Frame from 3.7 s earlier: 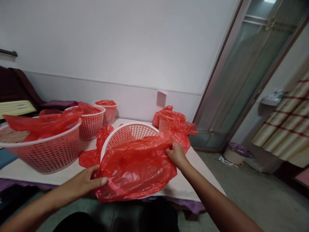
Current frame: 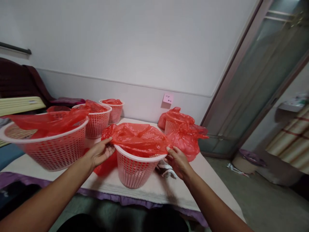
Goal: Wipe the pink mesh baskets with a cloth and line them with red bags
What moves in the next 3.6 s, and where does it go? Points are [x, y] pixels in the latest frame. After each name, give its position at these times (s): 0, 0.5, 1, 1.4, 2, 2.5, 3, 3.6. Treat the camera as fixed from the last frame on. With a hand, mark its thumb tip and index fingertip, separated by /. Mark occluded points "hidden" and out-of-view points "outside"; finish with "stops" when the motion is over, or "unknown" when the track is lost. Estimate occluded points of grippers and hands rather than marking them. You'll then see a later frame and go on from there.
open red plastic bag: [138, 139] [137, 141] [137, 141] [136, 141] [136, 143] [135, 142] [137, 145] [138, 147]
right hand: [167, 146]/[167, 147] [170, 158]/[166, 154] [168, 157]/[161, 150] [165, 155]/[162, 157] [165, 157]/[163, 160] [158, 153]/[158, 155] [165, 162]/[164, 168] [164, 167]/[160, 168]

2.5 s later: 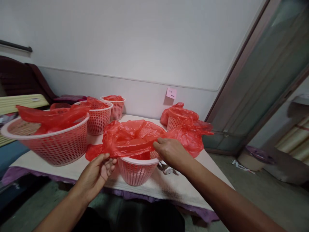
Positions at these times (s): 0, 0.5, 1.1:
right hand: [159, 150]/[159, 151] [167, 159]/[166, 165] [166, 164]/[161, 164]

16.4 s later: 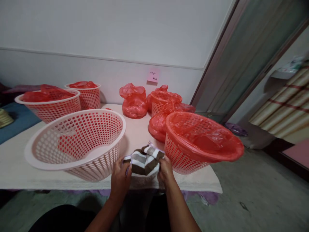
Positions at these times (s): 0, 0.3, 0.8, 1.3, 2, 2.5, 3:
pink mesh basket: [82, 144] [82, 144] [82, 144] [82, 144] [82, 144] [82, 144] [91, 159]
brown and white striped cloth: [144, 164] [141, 168] [135, 168] [135, 167] [125, 184] [143, 182] [168, 181]
left hand: [129, 166]/[130, 166] [123, 179]/[123, 182] [124, 176]/[122, 182] [132, 175]/[133, 175] [129, 186]/[130, 185] [57, 200]/[74, 191] [43, 167]/[48, 152]
right hand: [156, 158]/[155, 154] [157, 160]/[155, 156] [146, 177]/[139, 177] [137, 186]/[131, 184] [124, 196]/[124, 180] unknown

